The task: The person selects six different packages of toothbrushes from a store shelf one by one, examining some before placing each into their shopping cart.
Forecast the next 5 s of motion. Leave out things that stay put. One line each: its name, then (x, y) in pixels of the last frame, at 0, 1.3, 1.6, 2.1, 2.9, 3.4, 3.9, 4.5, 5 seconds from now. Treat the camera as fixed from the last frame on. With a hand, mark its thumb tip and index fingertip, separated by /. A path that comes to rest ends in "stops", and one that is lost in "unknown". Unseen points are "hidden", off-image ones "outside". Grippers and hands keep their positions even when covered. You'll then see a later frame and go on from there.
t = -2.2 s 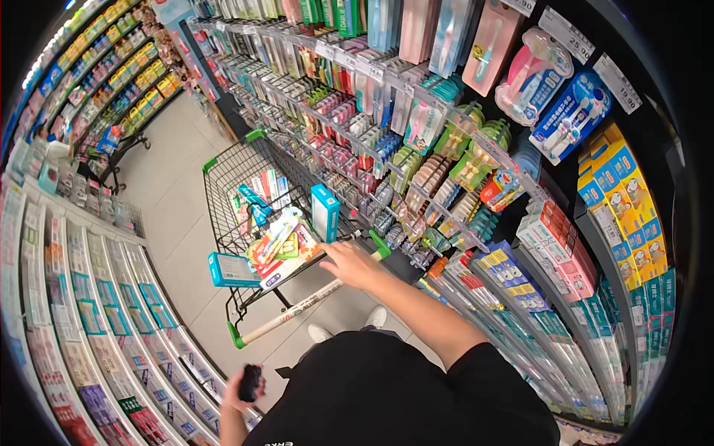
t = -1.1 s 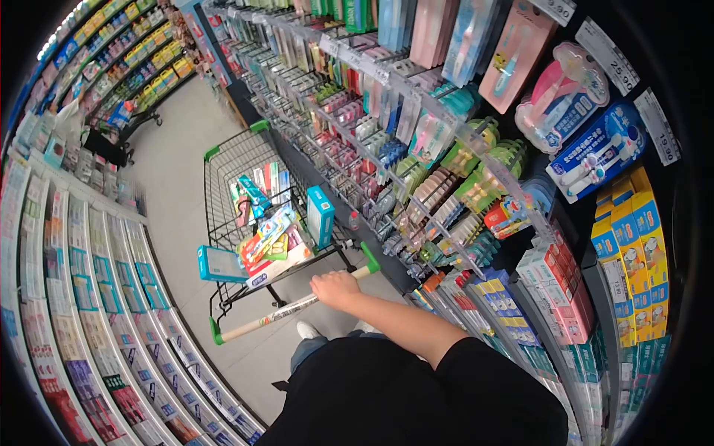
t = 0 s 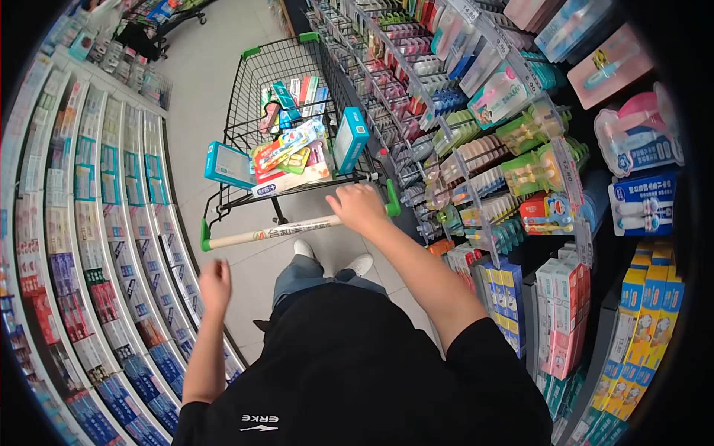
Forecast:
shopping cart with green trim: (290, 139) (268, 99) (268, 92) (271, 80) (278, 98) (292, 102) (298, 107) (299, 106) (297, 112)
blue and red Doraemon toothbrush pack: (290, 143) (285, 118) (282, 114) (311, 111) (459, 190) (532, 239) (548, 228) (540, 219) (546, 220)
left hand: (225, 262)/(222, 266) (267, 137)/(265, 119) (261, 131)/(261, 119) (274, 132)/(288, 109) (264, 175)/(260, 178) (267, 168)/(250, 183) (274, 168)/(258, 183) (274, 173)/(260, 187) (273, 178)/(261, 188)
right hand: (330, 199)/(343, 200) (323, 154)/(333, 164) (319, 150)/(330, 160) (296, 120)/(309, 117) (457, 191)/(461, 187) (541, 244)/(538, 241) (547, 232)/(544, 232) (529, 226)/(527, 226) (492, 237)/(511, 243)

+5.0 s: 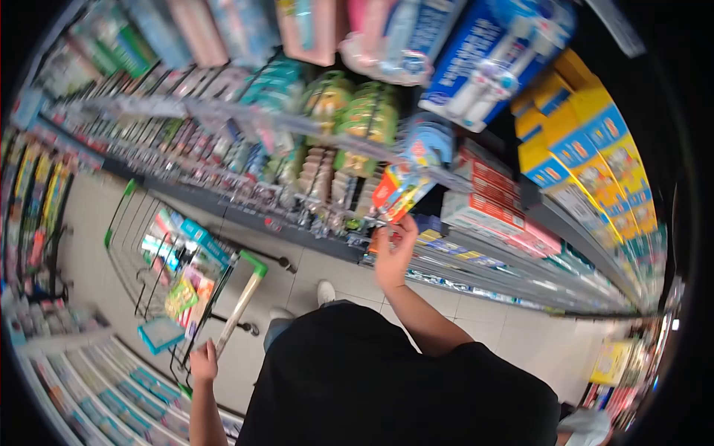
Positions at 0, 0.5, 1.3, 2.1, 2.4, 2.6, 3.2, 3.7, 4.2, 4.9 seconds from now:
shopping cart with green trim: (178, 277) (178, 284) (165, 299) (168, 286) (161, 290) (161, 290) (161, 290) (170, 287) (176, 283) (180, 278)
green cartoon toothbrush pack: (180, 297) (180, 297) (191, 300) (195, 295) (200, 307) (220, 318) (299, 257) (353, 213) (348, 200) (349, 198)
left hand: (209, 340)/(211, 351) (213, 341)/(215, 351) (188, 328)/(176, 321) (189, 317)/(175, 298) (191, 329)/(172, 305) (206, 337)/(192, 309) (222, 353)/(211, 334) (224, 352)/(217, 358) stops
right hand: (381, 230)/(401, 216) (267, 266)/(264, 257) (231, 290)/(246, 286) (234, 292)/(247, 289) (215, 269)/(215, 273) (202, 321)/(198, 306) (301, 301)/(307, 282) (342, 248)/(353, 233) (348, 230)/(360, 215) (350, 229)/(363, 208)

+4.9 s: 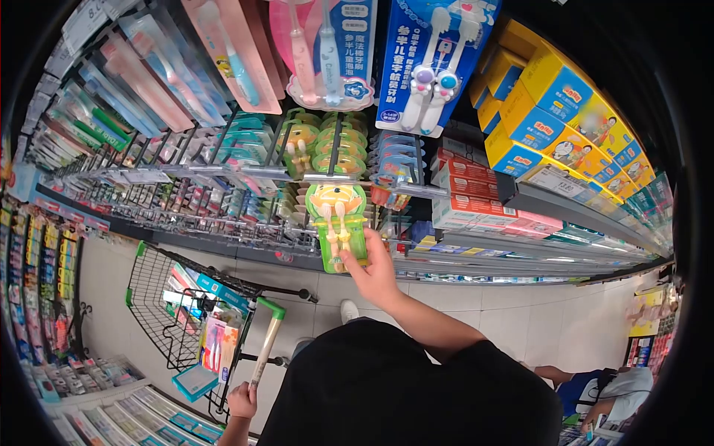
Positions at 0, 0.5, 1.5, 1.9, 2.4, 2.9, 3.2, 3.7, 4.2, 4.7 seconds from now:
shopping cart with green trim: (201, 323) (200, 326) (200, 326) (200, 326) (199, 326) (200, 328) (189, 339) (178, 347) (170, 343) (159, 337)
green cartoon toothbrush pack: (339, 224) (339, 225) (344, 210) (342, 206) (336, 184) stops
left hand: (253, 386)/(249, 392) (253, 386)/(248, 391) (253, 386)/(248, 391) (254, 386)/(248, 391) (254, 385)/(248, 391) (234, 396)/(247, 409) (236, 396)/(251, 414) (230, 391)/(245, 407) (213, 385)/(219, 392) (195, 378)/(201, 385)
right hand: (343, 254)/(352, 232) (342, 257)/(359, 225) (344, 234)/(359, 213) (341, 227)/(353, 209) (283, 304)/(277, 297) (253, 338)/(260, 331) (250, 337)/(257, 329) (238, 329)/(249, 322) (227, 322)/(231, 316) (200, 305)/(210, 300)

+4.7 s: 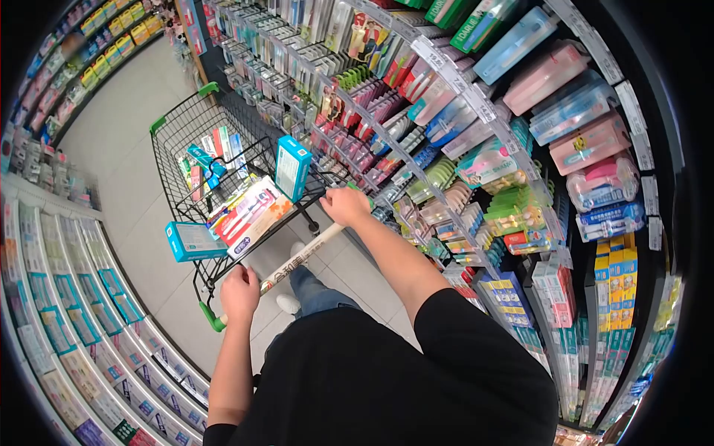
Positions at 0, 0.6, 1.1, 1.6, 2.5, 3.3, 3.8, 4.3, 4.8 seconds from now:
shopping cart with green trim: (231, 195) (217, 173) (216, 157) (210, 137) (210, 137) (209, 129) stops
pink and red twin toothbrush pack: (247, 214) (234, 192) (230, 179) (246, 137) (244, 143) (368, 113) (404, 114) (404, 94) (410, 93)
left hand: (251, 268)/(247, 279) (225, 211)/(213, 200) (221, 202)/(208, 188) (257, 168)/(238, 163) (200, 219)/(187, 215) (189, 212)/(180, 206) (185, 211)/(178, 207) stops
right hand: (322, 202)/(332, 205) (311, 179)/(321, 182) (301, 163)/(309, 168) (258, 171)/(254, 168) (262, 151)/(258, 141) (348, 138)/(351, 132) (379, 134)/(385, 128) (383, 112)/(388, 108) (387, 113)/(393, 106)

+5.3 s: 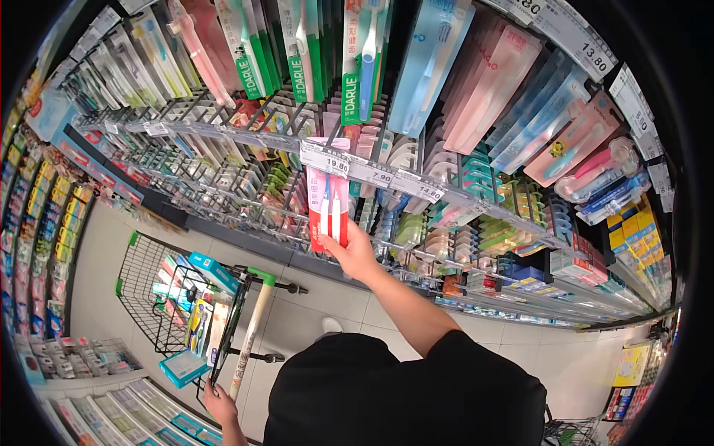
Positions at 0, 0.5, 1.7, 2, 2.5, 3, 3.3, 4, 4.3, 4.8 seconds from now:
shopping cart with green trim: (189, 312) (191, 312) (172, 322) (167, 323) (156, 327) (141, 311) (125, 300) (113, 284) (115, 273) (125, 267)
pink and red twin toothbrush pack: (329, 197) (331, 185) (321, 175) (321, 175) (321, 175) (321, 175) (321, 175) hidden hidden hidden
right hand: (321, 239)/(323, 222) (324, 221)/(330, 201) (245, 314)/(250, 307) (241, 310)/(254, 303) (224, 308)/(237, 302) (208, 300)/(221, 296) (196, 292)/(210, 289) (181, 283)/(193, 282) (178, 281)/(190, 282) (172, 284)/(187, 281)

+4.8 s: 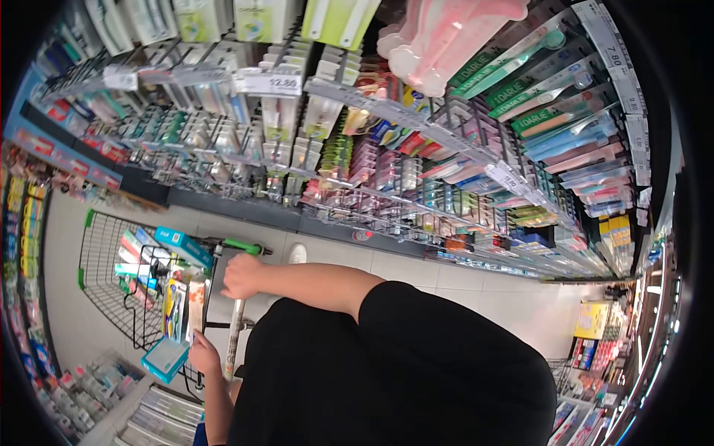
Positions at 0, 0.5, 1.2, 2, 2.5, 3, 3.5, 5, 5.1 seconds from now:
shopping cart with green trim: (162, 295) (148, 282) (95, 316) (95, 297) (79, 319) (79, 319) (79, 319) (90, 291) (87, 286)
yellow and blue twin toothbrush pack: (176, 309) (176, 309) (166, 294) (166, 290) (146, 291) (195, 257) (215, 250) (196, 205) (189, 201)
left hand: (196, 330)/(203, 340) (186, 330)/(191, 338) (168, 314)/(150, 306) (163, 314)/(149, 306) (149, 302)/(134, 303) (126, 280)/(129, 268) (138, 275)/(146, 268) (163, 286)/(163, 291) (158, 286)/(159, 291)
right hand: (226, 294)/(241, 284) (223, 298)/(224, 286) (202, 274)/(205, 270) (203, 273)/(208, 271) (185, 287)/(171, 268) (209, 304)/(202, 296) (222, 300)/(209, 281) (182, 244)/(175, 230) (177, 240)/(171, 226)

